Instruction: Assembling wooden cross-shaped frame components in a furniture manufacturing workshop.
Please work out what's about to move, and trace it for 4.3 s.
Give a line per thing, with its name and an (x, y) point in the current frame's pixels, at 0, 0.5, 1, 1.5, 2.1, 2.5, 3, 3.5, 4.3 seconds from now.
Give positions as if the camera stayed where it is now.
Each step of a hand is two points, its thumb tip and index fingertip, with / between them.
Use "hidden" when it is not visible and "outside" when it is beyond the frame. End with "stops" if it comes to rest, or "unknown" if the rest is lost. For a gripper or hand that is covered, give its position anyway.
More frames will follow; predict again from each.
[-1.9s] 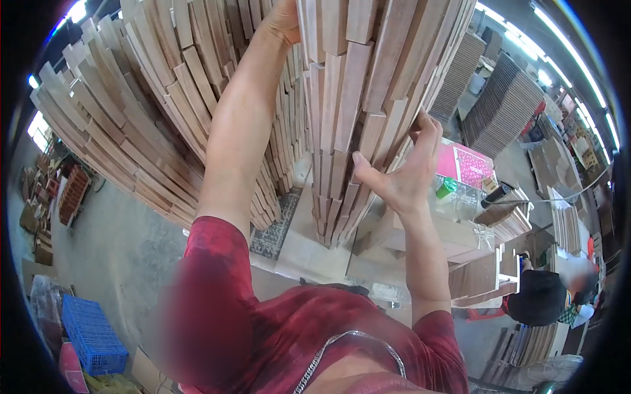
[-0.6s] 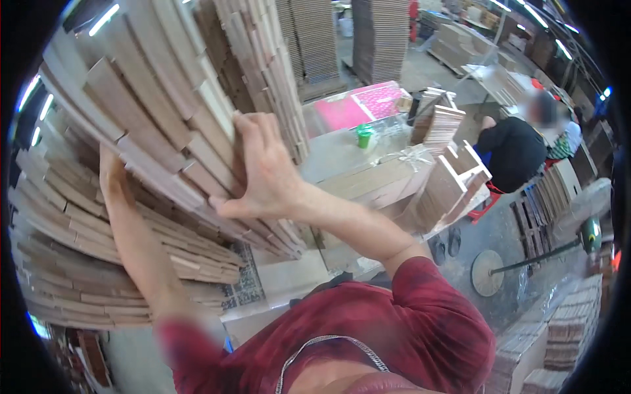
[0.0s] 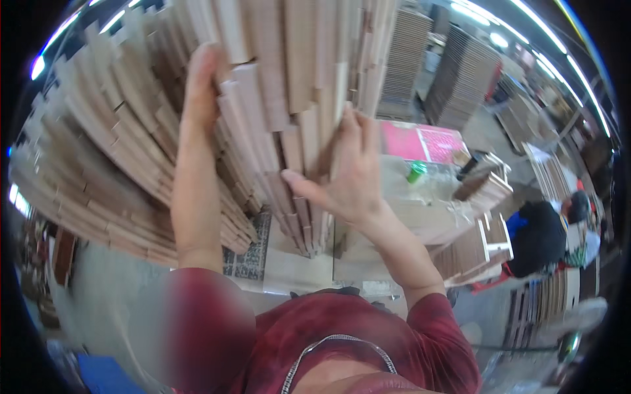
tall stack of wooden cross frames: (286, 113) (284, 108) (265, 131) (267, 137) (293, 185) (315, 173) (322, 158) (307, 108) (266, 102)
left hand: (156, 75)/(201, 44) (236, 66)/(211, 22) (183, 59)/(182, 41) (164, 57)/(184, 56) (222, 187)/(227, 156) (275, 244)/(285, 256) (290, 239)/(307, 236) (285, 222)/(300, 216) (270, 188)/(280, 182)
right hand: (290, 178)/(342, 109) (259, 67)/outside (248, 53)/(320, 2) (258, 61)/(326, 8) (303, 140)/(312, 56) (326, 112)/(323, 89) (423, 123)/(407, 106) (366, 116)/(364, 92) (268, 48)/(283, 37)

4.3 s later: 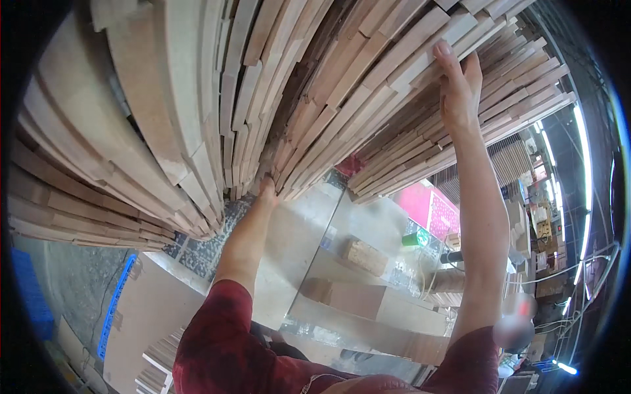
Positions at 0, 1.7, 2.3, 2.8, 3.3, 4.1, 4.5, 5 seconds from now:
tall stack of wooden cross frames: (360, 94) (449, 234) (449, 234) hidden hidden hidden hidden hidden
stack of H-shaped wooden pieces: (173, 360) (173, 360) (173, 360) (173, 360) (173, 360) (173, 360) (161, 344) (157, 335)
H-shaped wooden piece: hidden hidden (438, 348) (475, 361) (366, 360) (340, 356) (348, 356) (352, 357)
left hand: (266, 169)/(279, 168) (250, 233)/(252, 235) (266, 304)/(263, 301) (289, 324)/(288, 318) (235, 369)/(231, 366) (213, 366)/(208, 362) (213, 326)/(202, 329) (207, 321)/(202, 325)
right hand: (441, 45)/(447, 43) (536, 276)/(564, 260) (448, 358)/(453, 353) (448, 374)/(457, 366) (362, 370)/(358, 363) (338, 363)/(336, 362) (344, 366)/(344, 362) (348, 366)/(349, 364)

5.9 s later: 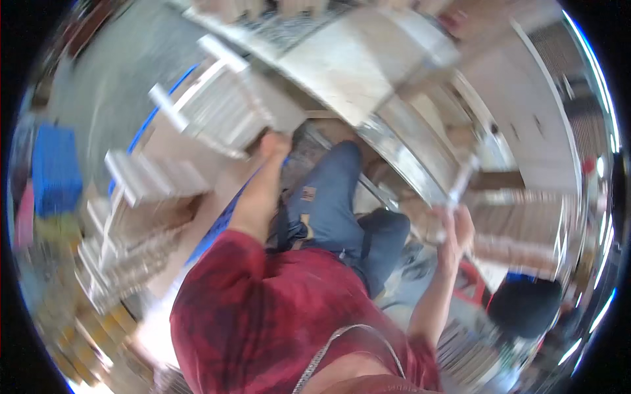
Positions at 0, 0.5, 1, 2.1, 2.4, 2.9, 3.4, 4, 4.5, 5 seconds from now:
stack of H-shaped wooden pieces: (215, 106) (231, 117) stops
H-shaped wooden piece: (458, 187) (475, 198) (475, 203) (461, 218) (470, 218) (478, 217) (460, 211) (477, 148) (477, 131) (481, 134)
H-shaped wooden piece: (197, 84) (196, 81) (179, 68) (429, 198) (430, 196) (447, 200) (436, 197) (471, 142) (469, 126) (473, 127)
left hand: (286, 136)/(275, 138) (171, 78)/(150, 75) (163, 95)/(155, 90) (413, 202)/(407, 203) (416, 193)/(410, 195) (440, 206)/(440, 199) (429, 199)/(428, 195) (445, 142)/(435, 132) (454, 124)/(447, 116) (455, 123)/(448, 116)
right hand: (445, 208)/(441, 206) (458, 193)/(441, 189) (454, 197)/(437, 191) (421, 216)/(419, 207) (429, 214)/(423, 207) (447, 203)/(431, 211) (443, 200)/(426, 203) (466, 157)/(467, 164) (472, 140)/(474, 151) (475, 141)/(475, 152)

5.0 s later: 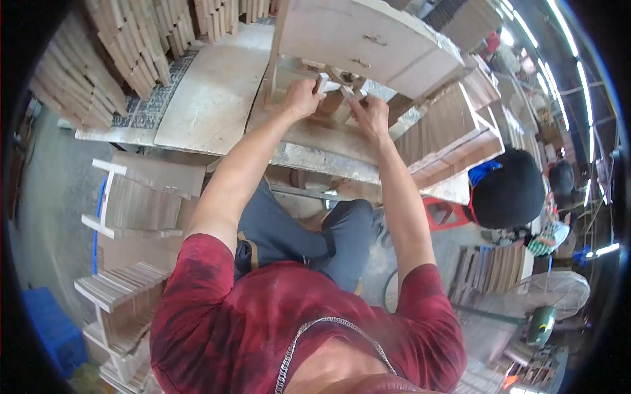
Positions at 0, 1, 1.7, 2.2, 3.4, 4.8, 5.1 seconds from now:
H-shaped wooden piece: (338, 89) (212, 102) stops
H-shaped wooden piece: (335, 88) (210, 104) stops
H-shaped wooden piece: (104, 198) (105, 193) (231, 118) (214, 156) (323, 168) (332, 91) (334, 88)
H-shaped wooden piece: hidden hidden (474, 118) (365, 153) (320, 169) (334, 92) (336, 88)
left hand: (322, 95)/(314, 93) (116, 212)/(104, 208) (223, 153)/(223, 144) (241, 194)/(238, 175) (320, 171)/(322, 166) (319, 99)/(310, 98) (322, 97)/(313, 95)
right hand: (347, 98)/(355, 107) (238, 112)/(242, 106) (486, 138)/(489, 125) (380, 187)/(386, 174) (326, 182)/(324, 179) (344, 105)/(351, 109) (345, 104)/(355, 108)

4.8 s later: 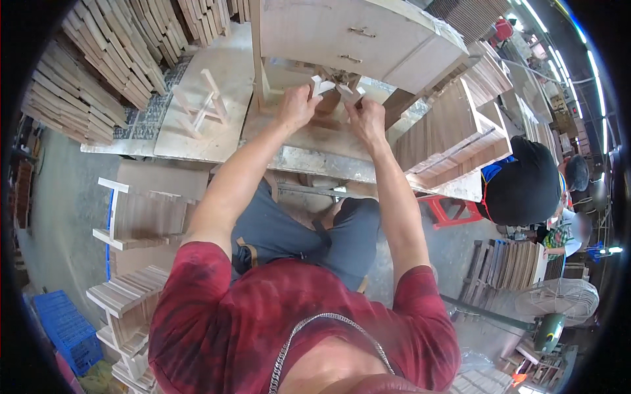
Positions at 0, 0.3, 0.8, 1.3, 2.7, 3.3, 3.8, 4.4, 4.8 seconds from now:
H-shaped wooden piece: (333, 88) (335, 85) (281, 140) (195, 84) (199, 105) (198, 105) (201, 99) stops
H-shaped wooden piece: (336, 88) (338, 85) (288, 142) (196, 82) (199, 105) (198, 105) (201, 99) stops
H-shaped wooden piece: hidden hidden hidden hidden hidden hidden hidden (492, 122) (480, 116)
left hand: (321, 97)/(310, 96) (323, 94)/(314, 93) (270, 126)/(275, 133) (205, 131)/(198, 131) (211, 133)/(200, 123) (194, 136)/(193, 133) (216, 137)/(190, 127) (223, 157)/(225, 168) (325, 160)/(319, 166)
right hand: (347, 101)/(355, 105) (348, 101)/(359, 104) (356, 150)/(334, 129) (231, 71)/(230, 64) (233, 120)/(240, 102) (235, 120)/(240, 102) (233, 117)/(240, 102) (432, 159)/(436, 152) (492, 134)/(492, 119)

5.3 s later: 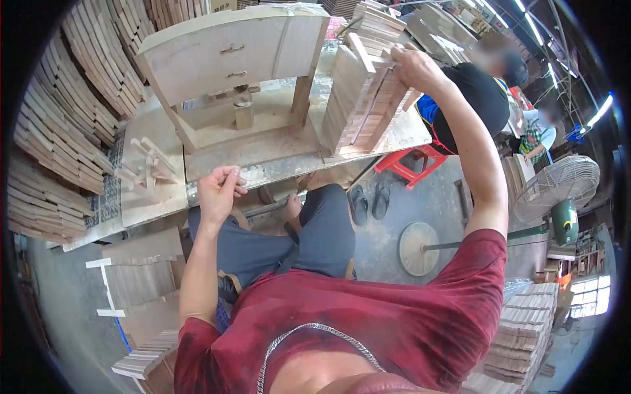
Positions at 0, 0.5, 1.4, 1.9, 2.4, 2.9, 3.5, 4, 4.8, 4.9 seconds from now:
H-shaped wooden piece: (383, 61) (296, 153) (255, 173) (253, 174) (255, 168) (278, 153) (260, 158) (250, 180) (243, 181) (241, 181)
left hand: (234, 170)/(238, 175) (257, 170)/(252, 147) (266, 195)/(226, 152) (262, 200)/(242, 165) (259, 214)/(252, 194) (178, 226)/(180, 225) (158, 224)/(162, 214) (258, 216)/(215, 167) (254, 209)/(244, 199) (253, 211)/(244, 203)
right hand: (397, 68)/(393, 54) (308, 180)/(301, 157) (275, 192)/(277, 175) (277, 194)/(277, 177) (278, 185)/(280, 168) (293, 176)/(298, 164) (280, 181)/(282, 165) (267, 195)/(266, 179) stops

